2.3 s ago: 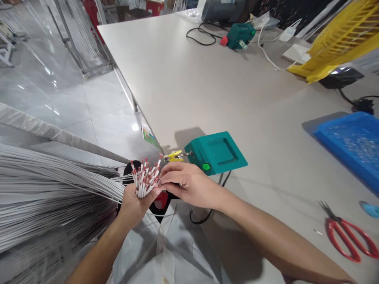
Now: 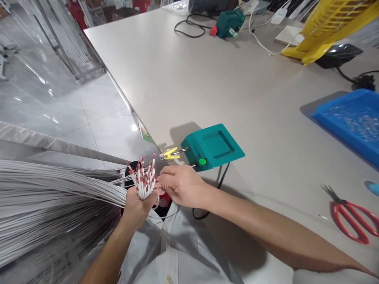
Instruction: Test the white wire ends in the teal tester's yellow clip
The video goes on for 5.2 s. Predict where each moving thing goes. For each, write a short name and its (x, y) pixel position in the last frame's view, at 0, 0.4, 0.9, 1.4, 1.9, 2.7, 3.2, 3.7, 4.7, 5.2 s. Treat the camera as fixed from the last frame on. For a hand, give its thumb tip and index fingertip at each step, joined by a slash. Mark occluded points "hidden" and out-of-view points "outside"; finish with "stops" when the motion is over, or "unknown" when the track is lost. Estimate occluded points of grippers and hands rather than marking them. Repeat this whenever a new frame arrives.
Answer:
bundle of white wires with red tips: (144, 181) (131, 174) (139, 165) (145, 155) (147, 156) (142, 166) (144, 163) (145, 157) (148, 157) (134, 164)
left hand: (162, 191)/(159, 195) (153, 182)/(152, 177) (157, 169)/(152, 159) (164, 163)/(158, 154) (164, 163)/(157, 154) (160, 173)/(158, 165) (161, 168)/(155, 158) (163, 163)/(157, 153) (165, 164)/(160, 156) (153, 169)/(148, 162)
right hand: (159, 184)/(159, 187) (171, 180)/(173, 182) (178, 152)/(179, 155) (180, 152)/(185, 160) (175, 163)/(172, 147) (158, 166)/(162, 164) (174, 157)/(175, 152) (178, 151)/(179, 153) (174, 157)/(178, 153) (167, 168)/(165, 146)

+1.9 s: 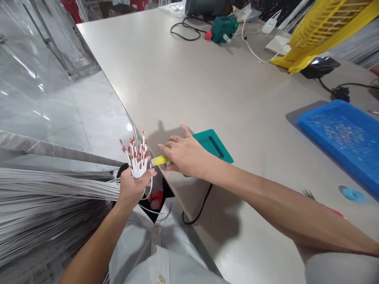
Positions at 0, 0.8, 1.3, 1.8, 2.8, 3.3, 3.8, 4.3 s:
bundle of white wires with red tips: (137, 160) (132, 170) (134, 168) (136, 162) (139, 161) (124, 168) (115, 186) (124, 185)
left hand: (155, 168)/(148, 158) (150, 178)/(149, 170) (151, 173)/(146, 162) (153, 168)/(149, 157) (156, 169)/(151, 160) (143, 174)/(139, 166) (139, 193)/(140, 196) (145, 193)/(138, 202)
right hand: (166, 167)/(163, 151) (148, 172)/(152, 169) (165, 162)/(166, 156) (169, 155)/(171, 158) (166, 161)/(169, 157) (157, 173)/(156, 150) (136, 187)/(138, 191) (133, 187)/(133, 187)

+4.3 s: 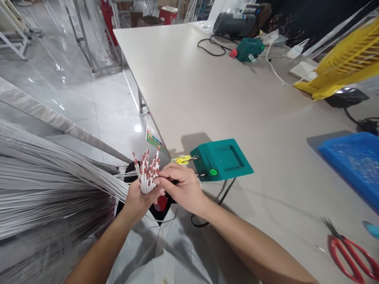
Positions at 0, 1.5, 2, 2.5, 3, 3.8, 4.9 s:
bundle of white wires with red tips: (147, 175) (139, 175) (132, 176) (137, 178) (141, 170) (147, 160) (156, 159)
left hand: (166, 187)/(157, 194) (157, 179)/(158, 185) (154, 190)/(151, 196) (157, 185)/(156, 191) unknown
right hand: (156, 178)/(155, 179) (171, 171)/(165, 167) (160, 189)/(158, 189) (161, 180)/(157, 185) (172, 183)/(168, 183) (194, 158)/(185, 159) (184, 167)/(181, 148)

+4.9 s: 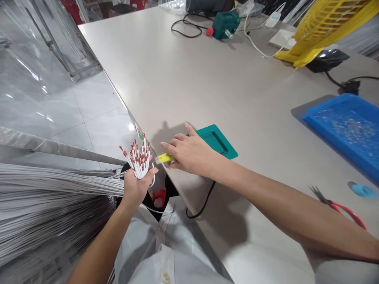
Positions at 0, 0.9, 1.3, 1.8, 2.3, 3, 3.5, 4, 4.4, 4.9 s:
bundle of white wires with red tips: (139, 161) (122, 183) (132, 182) (110, 180) (127, 181) (124, 181) (131, 188) (120, 185) (128, 184) (124, 183)
left hand: (156, 168)/(152, 158) (144, 192)/(145, 191) (149, 190)/(147, 193) (131, 180)/(134, 183) (144, 181)/(145, 179) (143, 183)/(144, 187) (145, 193)/(147, 192) (142, 187)/(145, 192) (146, 186)/(148, 195) (145, 185)/(147, 188)
right hand: (169, 164)/(164, 145) (149, 175)/(147, 177) (143, 183)/(141, 182) (147, 177)/(150, 185) (146, 185)/(143, 193) (148, 179)/(149, 185) (147, 194)/(143, 195) (143, 185)/(141, 187) (150, 183)/(149, 185) (150, 181)/(147, 181)

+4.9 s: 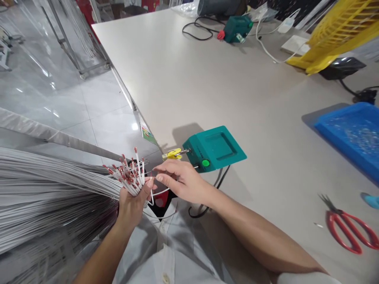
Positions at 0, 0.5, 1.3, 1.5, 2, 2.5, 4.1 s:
bundle of white wires with red tips: (132, 177) (139, 175) (142, 159) (147, 156) (151, 155) (144, 160) (110, 178)
left hand: (153, 180)/(154, 184) (157, 184)/(156, 192) (161, 165)/(156, 156) (164, 164)/(161, 159) (166, 165)/(163, 164) (161, 168)/(158, 166) (130, 182)/(128, 177)
right hand: (158, 177)/(154, 177) (160, 181)/(163, 183) (182, 153)/(181, 160) (183, 153)/(184, 161) (179, 160)/(176, 152) (174, 163)/(167, 144) (149, 199)/(147, 196)

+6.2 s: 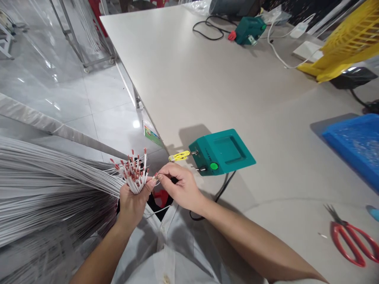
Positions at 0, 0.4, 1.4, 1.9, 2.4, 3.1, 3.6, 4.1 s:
bundle of white wires with red tips: (134, 176) (142, 180) (137, 177) (135, 174) (138, 175) (143, 175) (146, 176) (143, 175)
left hand: (153, 179)/(153, 183) (158, 190)/(156, 191) (156, 185)/(158, 188) (154, 181)/(156, 182) (157, 179)/(160, 187) (162, 183)/(163, 186) (163, 185)/(163, 192) (161, 183)/(158, 172)
right hand: (160, 174)/(157, 179) (161, 189)/(156, 192) (159, 180)/(156, 180) (168, 182)/(163, 177) (165, 179)/(161, 181) (166, 175)/(164, 183) (164, 179)/(161, 179) (168, 180)/(166, 176)

